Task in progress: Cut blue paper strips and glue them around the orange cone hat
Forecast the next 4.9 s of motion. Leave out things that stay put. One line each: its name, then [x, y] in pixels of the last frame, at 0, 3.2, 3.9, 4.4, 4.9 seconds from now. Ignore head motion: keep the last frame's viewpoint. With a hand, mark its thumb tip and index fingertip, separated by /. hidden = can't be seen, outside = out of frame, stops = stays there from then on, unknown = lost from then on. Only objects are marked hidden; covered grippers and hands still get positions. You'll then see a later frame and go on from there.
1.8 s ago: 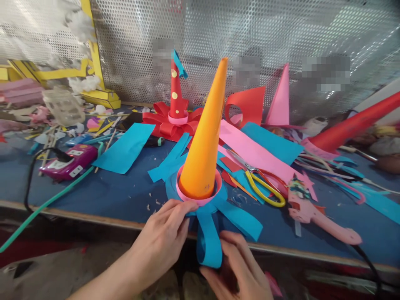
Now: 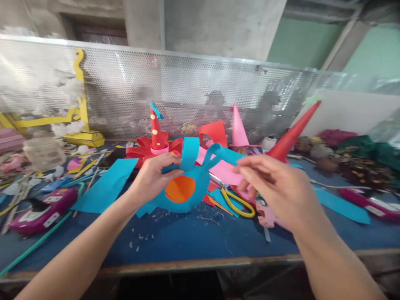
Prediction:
pink hot glue gun: [270, 215] hidden hidden [283, 207] [279, 210]
left hand: [183, 171]/[185, 168] [174, 179]/[164, 189] [172, 181]/[162, 181] [165, 181]/[159, 182] [169, 180]/[162, 180]

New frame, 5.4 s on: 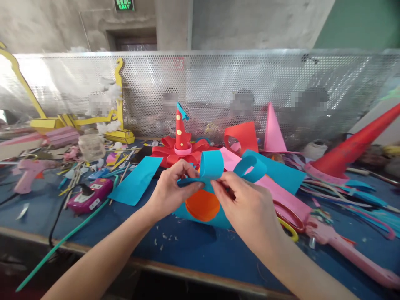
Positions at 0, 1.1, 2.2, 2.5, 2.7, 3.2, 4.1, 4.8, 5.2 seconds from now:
orange cone hat with blue brim and loops: [202, 193] [205, 195] [206, 176] [205, 178] [206, 180] [204, 179] [204, 182] [208, 179] [208, 179]
long blue paper strip: hidden hidden [179, 194] [179, 194] [179, 194] [175, 200] [169, 208] [182, 210] [216, 243]
left hand: [201, 183]/[194, 179] [200, 181]/[196, 175] [203, 211]/[214, 213] [207, 229]/[212, 223] [205, 229]/[213, 227] [181, 197]/[191, 197] [176, 206]/[176, 191] [192, 231]/[178, 239] [218, 272]/[207, 283]
right hand: [218, 180]/[219, 191] [221, 183]/[213, 187] [249, 217]/[237, 213] [251, 234]/[238, 226] [256, 215]/[245, 212] [244, 226]/[236, 211] [209, 213]/[213, 174] [222, 202]/[224, 213] [228, 207]/[230, 216]

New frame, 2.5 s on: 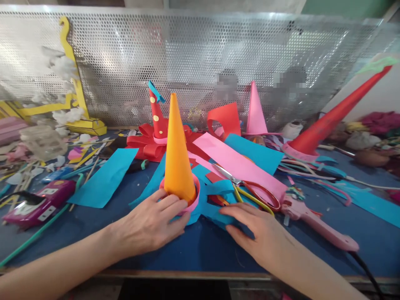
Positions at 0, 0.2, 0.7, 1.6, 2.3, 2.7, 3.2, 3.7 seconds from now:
long blue paper strip: [149, 190] [149, 190] [146, 196] [143, 205] [145, 212] [185, 247] [235, 266] [232, 253]
left hand: [183, 224]/[189, 216] [180, 225]/[190, 221] [154, 193]/[165, 192] [152, 201]/[154, 184] [159, 235]/[145, 245] [191, 274]/[179, 287] [183, 220]/[191, 222] [192, 231]/[203, 224]
right hand: [230, 222]/[217, 215] [234, 204]/[224, 201] [223, 214]/[215, 200] [188, 205]/[192, 162] [196, 196]/[200, 206] [202, 201]/[206, 209] [222, 223]/[225, 216] [212, 222]/[211, 223]

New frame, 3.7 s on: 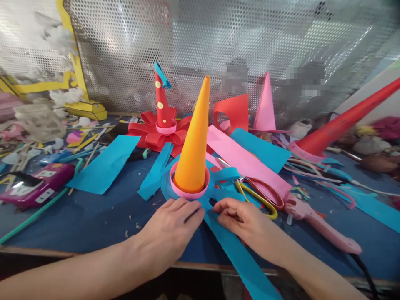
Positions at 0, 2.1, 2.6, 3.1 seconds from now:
scissors with yellow and red handles: [251, 188] [285, 169] [208, 209] [200, 216]
long blue paper strip: [236, 250] [126, 151] [72, 137] [84, 141]
left hand: [194, 224]/[206, 218] [159, 187]/[156, 174] [123, 163]/[126, 148] [131, 163]/[136, 158]
right hand: [215, 216]/[213, 218] [261, 173]/[269, 149] [199, 198]/[187, 200] [199, 255]/[181, 205]

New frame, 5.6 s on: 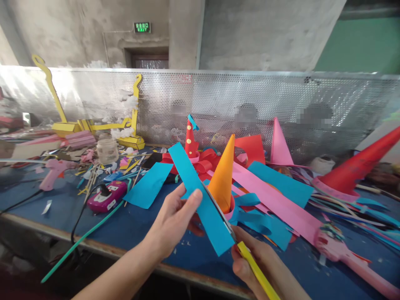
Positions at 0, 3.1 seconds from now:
scissors with yellow and red handles: [236, 242] [247, 246]
long blue paper strip: [201, 200] [219, 226]
left hand: [206, 192]/[206, 191] [203, 178]/[203, 179]
right hand: [235, 260]/[214, 237] [221, 247]/[212, 226]

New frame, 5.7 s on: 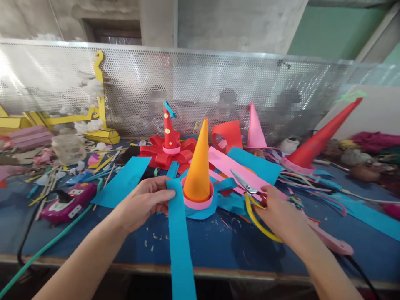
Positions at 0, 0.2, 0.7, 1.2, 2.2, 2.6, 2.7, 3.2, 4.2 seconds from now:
orange cone hat with blue brim and loops: [199, 173] [199, 173] [199, 173] [199, 173] [200, 171] [197, 167] [193, 165] [195, 167] [196, 167]
scissors with yellow and red handles: [253, 198] [249, 196] [252, 201] [252, 201] [252, 201] [252, 201] [252, 201] [252, 201] [241, 180]
long blue paper strip: [179, 238] [178, 238] [153, 239] [132, 229] [212, 254] [225, 245] [222, 243] stops
left hand: [181, 190]/[179, 191] [182, 190]/[180, 191] [172, 191]/[170, 192] [145, 175]/[146, 174] [208, 212]/[199, 209] [193, 204]/[194, 208] [191, 202]/[191, 207] [202, 224]/[213, 223] [207, 226]/[212, 222]
right hand: [253, 200]/[257, 192] [249, 199]/[252, 195] [211, 222]/[202, 216] [142, 254]/[152, 225] [222, 248]/[209, 240] [233, 236]/[216, 231] [230, 233]/[212, 231] [233, 226]/[216, 220] [249, 181]/[239, 181]

